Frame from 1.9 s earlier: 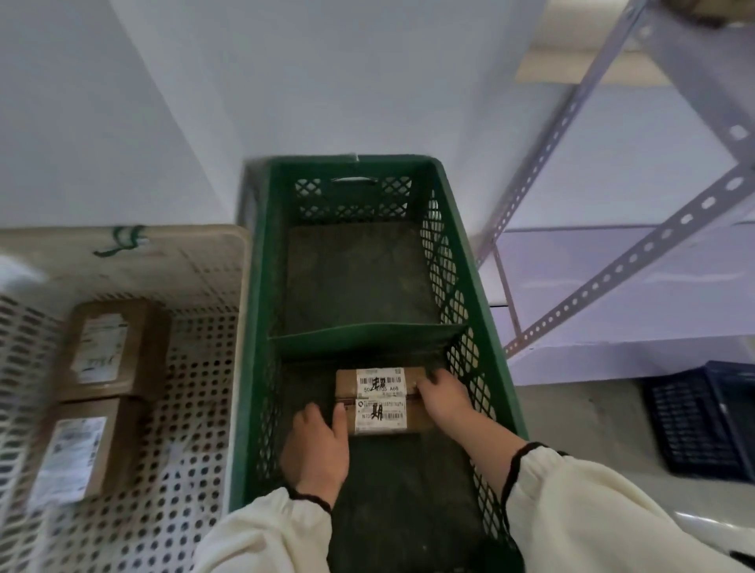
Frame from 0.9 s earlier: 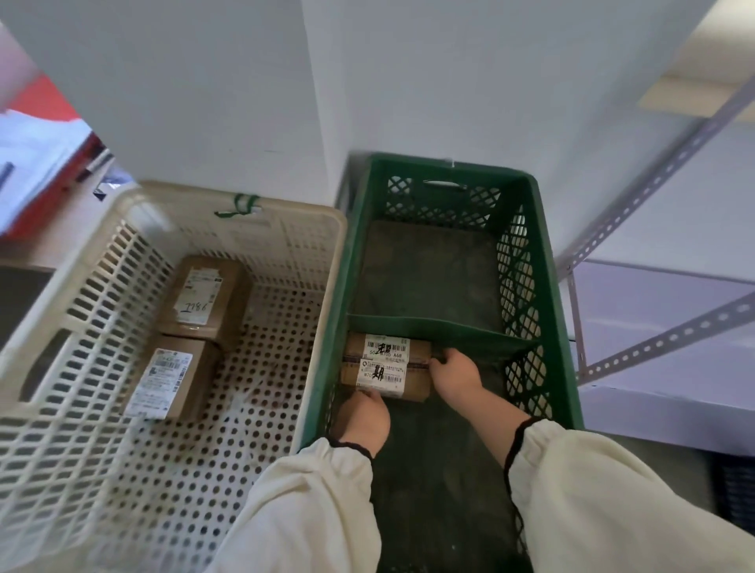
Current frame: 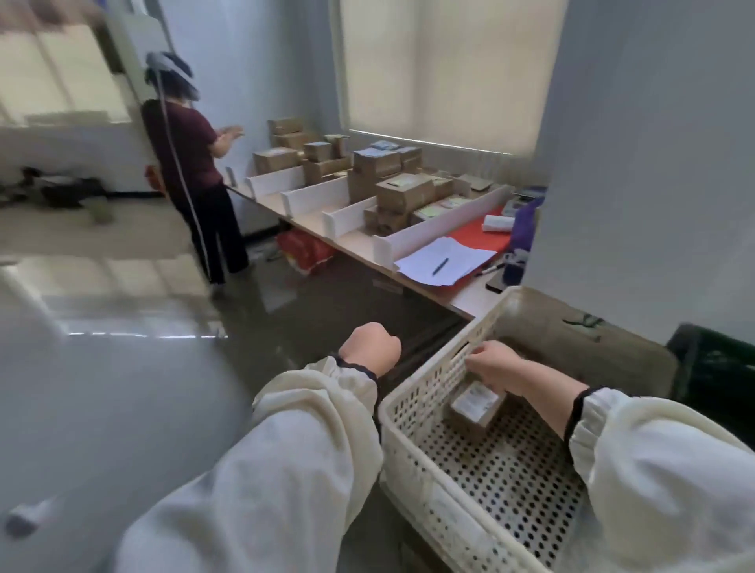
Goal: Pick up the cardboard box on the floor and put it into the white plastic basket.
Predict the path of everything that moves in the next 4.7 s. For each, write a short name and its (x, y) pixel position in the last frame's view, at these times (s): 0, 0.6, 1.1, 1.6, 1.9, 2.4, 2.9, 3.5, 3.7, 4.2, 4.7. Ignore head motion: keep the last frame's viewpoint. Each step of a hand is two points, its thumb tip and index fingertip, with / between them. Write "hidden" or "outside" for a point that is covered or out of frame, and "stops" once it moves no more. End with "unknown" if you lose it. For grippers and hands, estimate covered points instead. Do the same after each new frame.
left hand: (386, 342)/(385, 352) outside outside outside outside outside outside outside outside outside outside
right hand: (469, 361)/(471, 368) outside outside outside outside outside outside outside outside outside outside

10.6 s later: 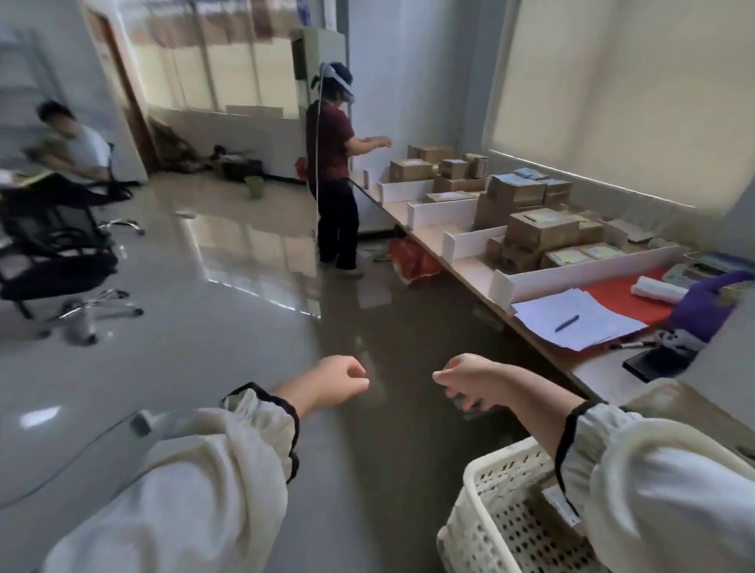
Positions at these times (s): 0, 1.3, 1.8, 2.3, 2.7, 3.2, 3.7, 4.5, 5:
left hand: (367, 382)/(365, 376) outside outside outside outside outside outside outside outside
right hand: (433, 374)/(442, 385) outside outside outside outside outside outside outside outside

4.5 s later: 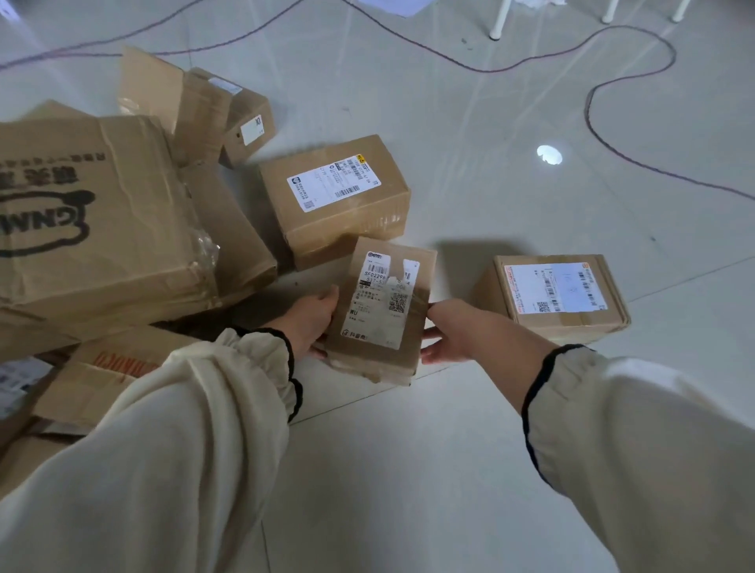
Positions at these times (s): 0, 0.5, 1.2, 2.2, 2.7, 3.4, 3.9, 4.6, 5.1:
left hand: (337, 286)/(350, 312) outside unknown
right hand: (421, 330)/(415, 329) outside unknown

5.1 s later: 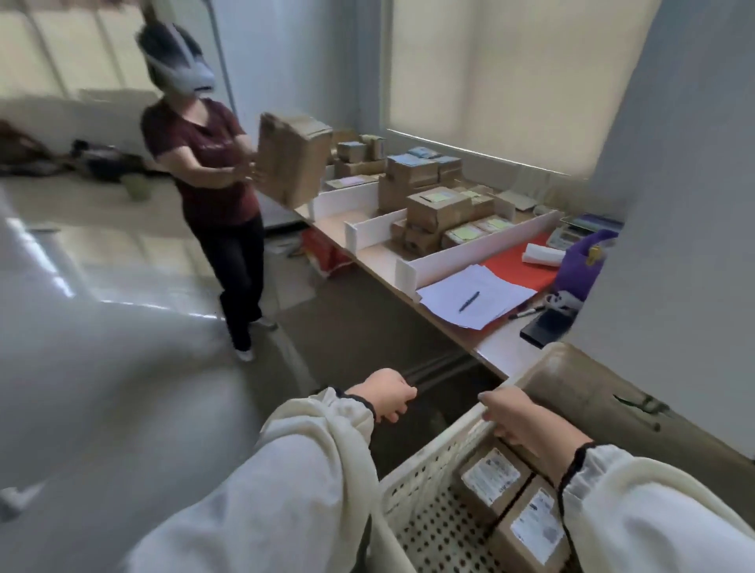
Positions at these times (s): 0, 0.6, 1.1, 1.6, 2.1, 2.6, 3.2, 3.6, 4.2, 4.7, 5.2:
left hand: (413, 391)/(412, 398) outside unknown
right hand: (482, 400)/(486, 411) outside outside outside outside outside outside outside outside outside outside

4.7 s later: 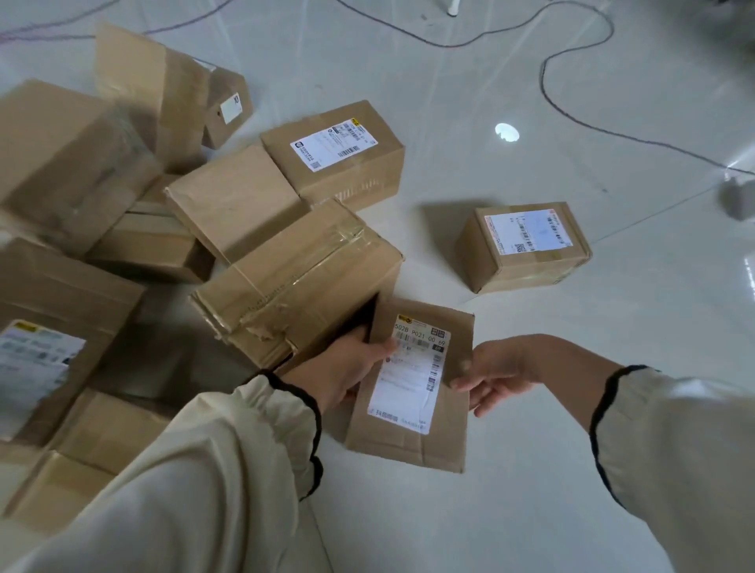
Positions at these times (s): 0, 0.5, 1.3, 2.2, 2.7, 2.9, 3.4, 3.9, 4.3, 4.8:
left hand: (399, 343)/(391, 331) (616, 125)/(513, 54) unknown
right hand: (455, 392)/(449, 390) outside/(725, 340) unknown

